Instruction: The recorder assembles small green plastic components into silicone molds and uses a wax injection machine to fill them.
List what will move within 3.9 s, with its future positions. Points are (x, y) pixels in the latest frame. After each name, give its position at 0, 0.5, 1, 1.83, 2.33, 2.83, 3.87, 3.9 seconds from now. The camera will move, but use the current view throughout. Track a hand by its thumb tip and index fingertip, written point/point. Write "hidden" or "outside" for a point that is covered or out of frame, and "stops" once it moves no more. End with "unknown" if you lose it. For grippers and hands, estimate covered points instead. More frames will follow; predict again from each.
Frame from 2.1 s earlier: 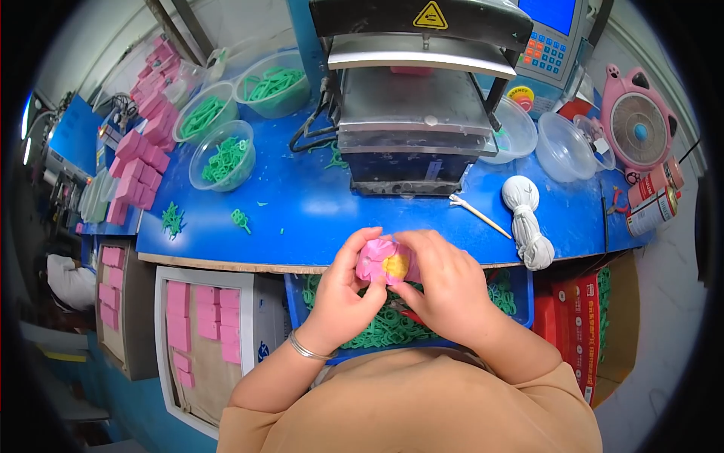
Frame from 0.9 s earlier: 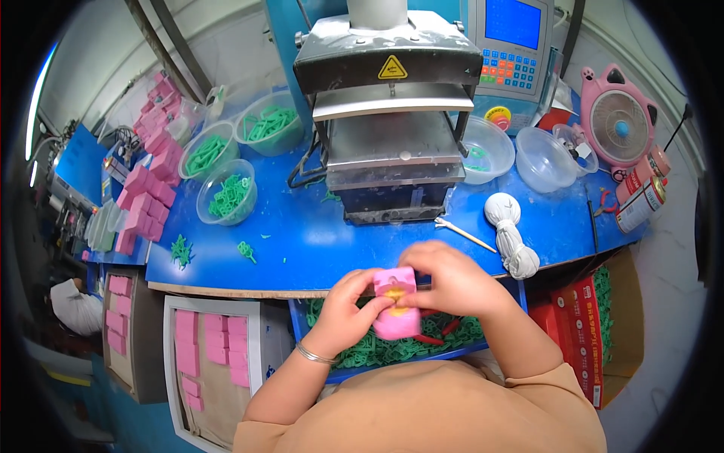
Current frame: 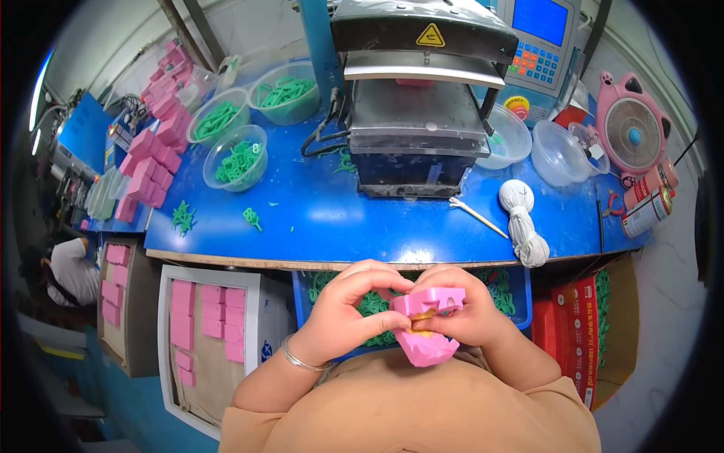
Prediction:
pink silicone mold with black number: (427, 324) (432, 328) (432, 339) (410, 324) (407, 323) (409, 312) (390, 313) (390, 313)
left hand: (407, 323)/(409, 288) (416, 323)/(417, 290) (415, 334)/(417, 305) (424, 358)/(407, 310) (415, 340)/(407, 298) (401, 319)/(401, 288) (391, 314)/(402, 278) (388, 313)/(401, 278)
right hand: (414, 329)/(413, 294) (418, 330)/(422, 294) (427, 343)/(423, 324) (427, 337)/(425, 324) (416, 325)/(413, 300) (409, 317)/(408, 275) (413, 320)/(404, 297) (414, 317)/(405, 294)

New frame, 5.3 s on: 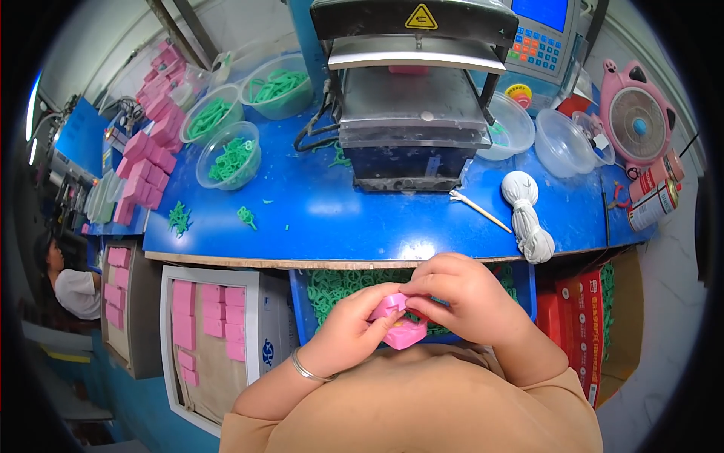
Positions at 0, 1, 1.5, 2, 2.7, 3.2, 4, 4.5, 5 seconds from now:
pink silicone mold with black number: (397, 320) (395, 319) (390, 306) (397, 310) (394, 331) (392, 312) (388, 301) (395, 311) (395, 300)
left hand: (400, 312)/(406, 288) (393, 315)/(403, 289) (387, 306)/(390, 274) (388, 308)/(396, 278) (399, 328)/(410, 310) (388, 308)/(398, 281) (396, 315)/(393, 278) (388, 324)/(385, 273) (398, 331)/(384, 275)
right hand: (417, 303)/(413, 291) (427, 288)/(428, 279) (407, 303)/(408, 289) (427, 276)/(433, 273) (419, 320)/(419, 312) (419, 325)/(413, 299) (402, 312)/(420, 292) (399, 335)/(399, 294) (401, 320)/(399, 282)

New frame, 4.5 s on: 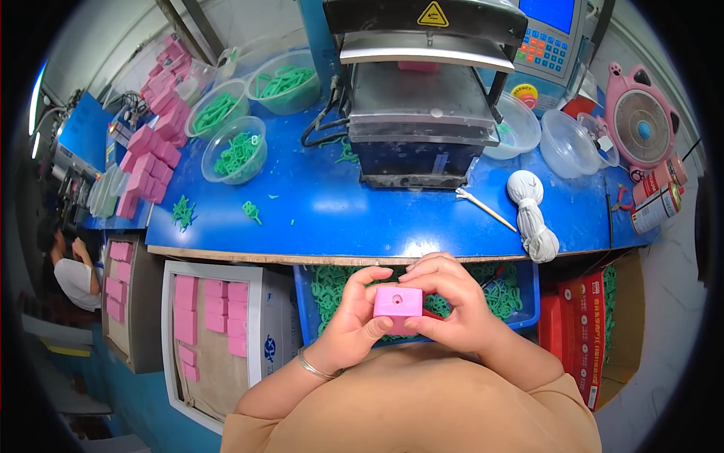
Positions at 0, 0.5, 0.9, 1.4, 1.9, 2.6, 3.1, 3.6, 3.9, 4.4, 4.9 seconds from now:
pink silicone mold with black number: (398, 307) (398, 296) (406, 303) (417, 297) (399, 296) (390, 288) (260, 253) (363, 237) (306, 200) (415, 288) (407, 287)
plain pink silicone mold: (420, 66) (420, 66) (420, 66) (420, 66) hidden hidden (421, 115) (385, 241) (322, 199) (314, 207) (314, 207)
clear plastic plate: (422, 106) (422, 106) (422, 106) (422, 106) (422, 106) (422, 106) (419, 173) (400, 278) (414, 273) (415, 284) (410, 288)
left hand: (392, 320)/(389, 269) (401, 327)/(388, 271) (404, 334)/(396, 261) (401, 324)/(394, 268) (396, 314)/(399, 290) (402, 316)/(380, 257) (294, 269)/(250, 218) (378, 276)/(359, 184) (339, 232)/(290, 174) (401, 302)/(419, 308) (398, 303)/(408, 308)
right hand: (402, 332)/(402, 290) (404, 316)/(403, 278) (425, 277)/(381, 273) (416, 289)/(389, 264) (384, 328)/(371, 281) (407, 278)/(391, 225) (468, 235)/(413, 220) (430, 319)/(400, 285) (446, 317)/(416, 284) (422, 336)/(396, 313) (418, 335)/(397, 316)

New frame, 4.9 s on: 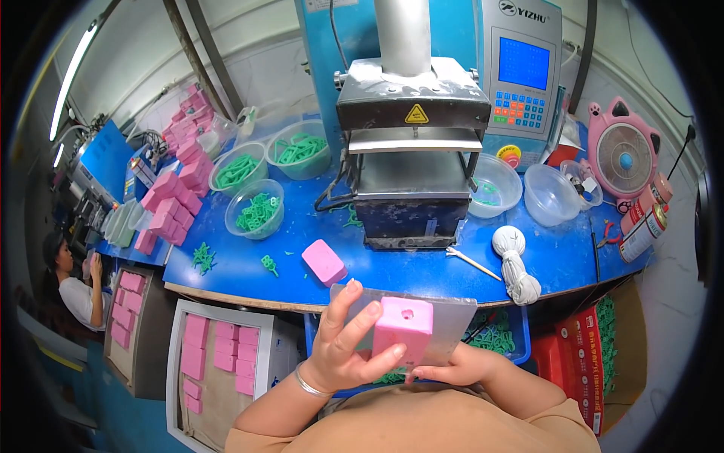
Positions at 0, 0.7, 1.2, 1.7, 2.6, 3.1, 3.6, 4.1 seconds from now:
pink silicone mold with black number: (403, 331) (417, 180) hidden hidden hidden hidden hidden hidden
plain pink silicone mold: (324, 262) (324, 262) (324, 262) (324, 262) (324, 262) (324, 264) (248, 333) (227, 376)
clear plastic plate: (405, 331) (425, 241) (415, 182) (411, 186) (410, 187) (410, 180) stops
left hand: (394, 343)/(402, 345) (346, 285)/(323, 246) (341, 285)/(319, 247) (339, 284)/(319, 248) (340, 286)/(316, 249) (339, 278)/(291, 236) (260, 343)/(243, 329) (235, 379)/(216, 370)
right hand: (414, 373)/(396, 357) (474, 255)/(424, 233) (456, 195)/(436, 206) (452, 196)/(431, 218) (448, 183)/(439, 227) (407, 250)/(417, 274) (396, 289)/(419, 293) (399, 283)/(423, 288)

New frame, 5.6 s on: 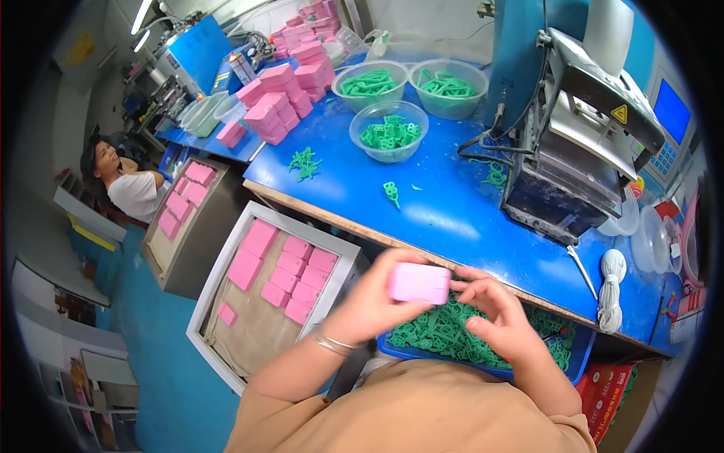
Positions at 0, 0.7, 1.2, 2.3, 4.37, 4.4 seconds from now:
pink silicone mold with red writing: (420, 283) (495, 296) (491, 298) (492, 302) (461, 316) (461, 316)
small green molded piece: hidden hidden (494, 302) (486, 301) (466, 306) (466, 307)
left hand: (423, 300)/(418, 260) (484, 353)/(484, 266) (489, 320)/(494, 262) (489, 325)/(491, 274) (451, 263)/(457, 262) (451, 263)/(457, 262)
right hand: (466, 320)/(469, 298) (509, 290)/(487, 280) (506, 304)/(489, 291) (530, 291)/(494, 283) (482, 301)/(482, 299) (483, 301)/(482, 300)

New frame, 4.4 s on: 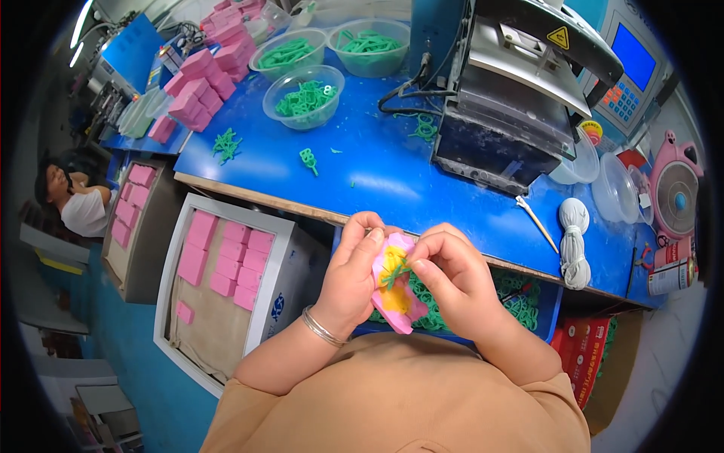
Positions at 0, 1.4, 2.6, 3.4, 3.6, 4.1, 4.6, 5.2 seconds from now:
pink silicone mold with black number: hidden hidden hidden (497, 211) (474, 222) (387, 174) stops
pink silicone mold with red writing: (396, 283) (393, 274) (434, 289) (456, 215) (439, 213) (441, 214) (466, 267) (543, 133)
clear plastic plate: (515, 111) (515, 111) (515, 111) (469, 254) (462, 259) (481, 247) (481, 277) (530, 218)
left hand: (373, 227)/(381, 224) (349, 228)/(405, 246) (431, 314)/(442, 244) (446, 264)/(469, 162) (440, 252)/(458, 167) (441, 250)/(442, 186) (464, 284)/(495, 289) (396, 194)/(373, 144)
right hand: (413, 265)/(413, 264) (414, 314)/(420, 263) (472, 226)/(417, 237) (480, 308)/(454, 258) (473, 306)/(453, 264) (490, 302)/(473, 260) (462, 324)/(443, 303) (563, 277)/(527, 219)

